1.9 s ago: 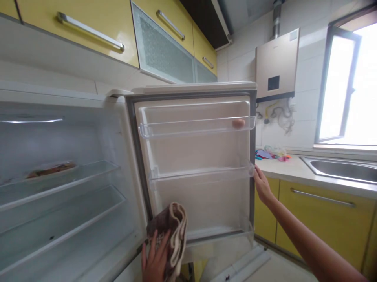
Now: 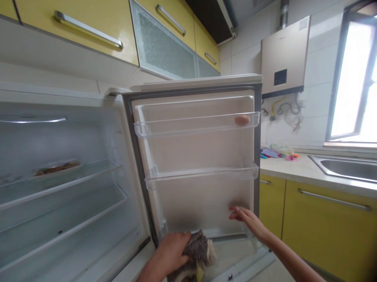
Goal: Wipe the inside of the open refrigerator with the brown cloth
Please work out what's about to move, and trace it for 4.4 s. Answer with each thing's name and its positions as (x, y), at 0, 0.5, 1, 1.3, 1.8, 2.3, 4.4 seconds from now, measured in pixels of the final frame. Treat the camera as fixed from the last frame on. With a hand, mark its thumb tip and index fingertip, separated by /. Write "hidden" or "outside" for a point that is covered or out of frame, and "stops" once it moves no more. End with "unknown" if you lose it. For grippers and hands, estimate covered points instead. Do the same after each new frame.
brown patterned cloth: (194, 254) (206, 253) (242, 241) (241, 249) (244, 247) (244, 246) hidden
left hand: (186, 260)/(190, 246) (199, 259)/(200, 244) (254, 262)/(254, 241) (233, 247)/(238, 235) (245, 260)/(240, 245) (244, 256)/(239, 241) unknown
right hand: (237, 207)/(229, 212) (240, 205)/(231, 208) (242, 203)/(232, 208) (242, 203)/(232, 207) (238, 203)/(229, 208) (232, 210)/(229, 219) (242, 212)/(238, 218)

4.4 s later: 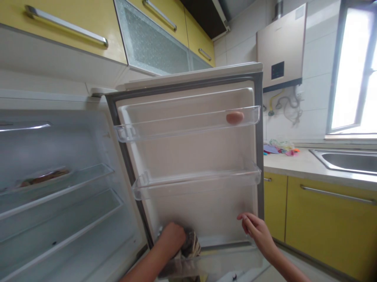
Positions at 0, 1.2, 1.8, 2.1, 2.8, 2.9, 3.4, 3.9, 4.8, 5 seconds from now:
brown patterned cloth: hidden (211, 241) (188, 254) (195, 252) (239, 236) (232, 231) (172, 204) (163, 204) (238, 197) (196, 201)
right hand: (242, 215)/(238, 221) (243, 215)/(239, 219) (241, 213)/(238, 217) (241, 213)/(237, 217) (241, 217)/(238, 220) (242, 216)/(238, 220) (243, 213)/(240, 215) (252, 239)/(247, 231) (254, 239)/(247, 233) (252, 238)/(246, 229)

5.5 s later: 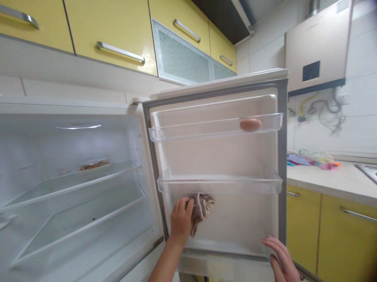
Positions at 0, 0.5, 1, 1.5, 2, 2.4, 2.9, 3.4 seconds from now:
brown patterned cloth: (199, 210) (256, 223) (231, 238) (195, 211) (200, 238) (214, 210) (223, 204) (254, 207)
left hand: (187, 208)/(193, 200) (255, 222)/(255, 218) (233, 241)/(229, 240) (187, 207)/(193, 204) (208, 237)/(205, 239) (203, 205)/(206, 199) (213, 199)/(210, 195) (238, 203)/(237, 193)

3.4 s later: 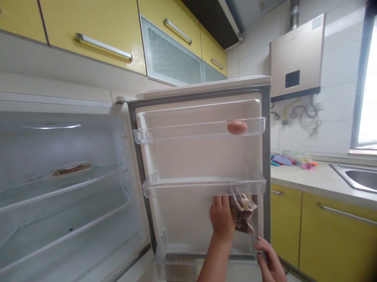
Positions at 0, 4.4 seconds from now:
right hand: (258, 254)/(255, 249) (259, 265)/(251, 255)

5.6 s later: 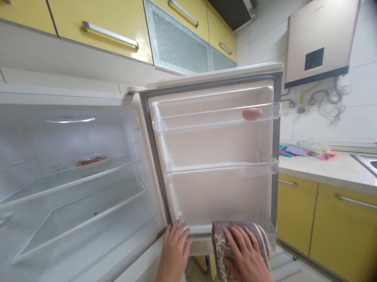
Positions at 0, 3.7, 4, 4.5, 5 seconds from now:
brown patterned cloth: (239, 247) (276, 226) (267, 230) (281, 238) (300, 187)
left hand: (191, 241)/(193, 233) (188, 238)/(190, 239) (188, 240)/(190, 240) (185, 241)/(187, 244) (166, 208)/(165, 197)
right hand: (229, 254)/(224, 232) (280, 213)/(275, 215) (264, 222)/(262, 215) (298, 225)/(287, 227) (312, 180)/(297, 171)

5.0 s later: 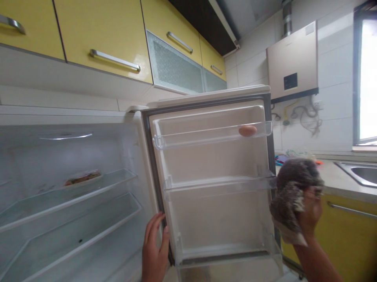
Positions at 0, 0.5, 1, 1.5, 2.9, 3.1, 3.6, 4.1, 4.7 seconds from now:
brown patterned cloth: (295, 197) (232, 190) (215, 196) (249, 187) (252, 176) (239, 164) (192, 162) (185, 167) (222, 163)
left hand: (166, 229)/(164, 215) (172, 192)/(173, 185) stops
right hand: (304, 190)/(290, 181) (203, 183)/(201, 173) (196, 201)/(190, 182) (239, 187)/(232, 172) (252, 167)/(248, 159) (233, 154)/(227, 145) (177, 180)/(172, 180) (178, 162)/(176, 163) (225, 151)/(233, 153)

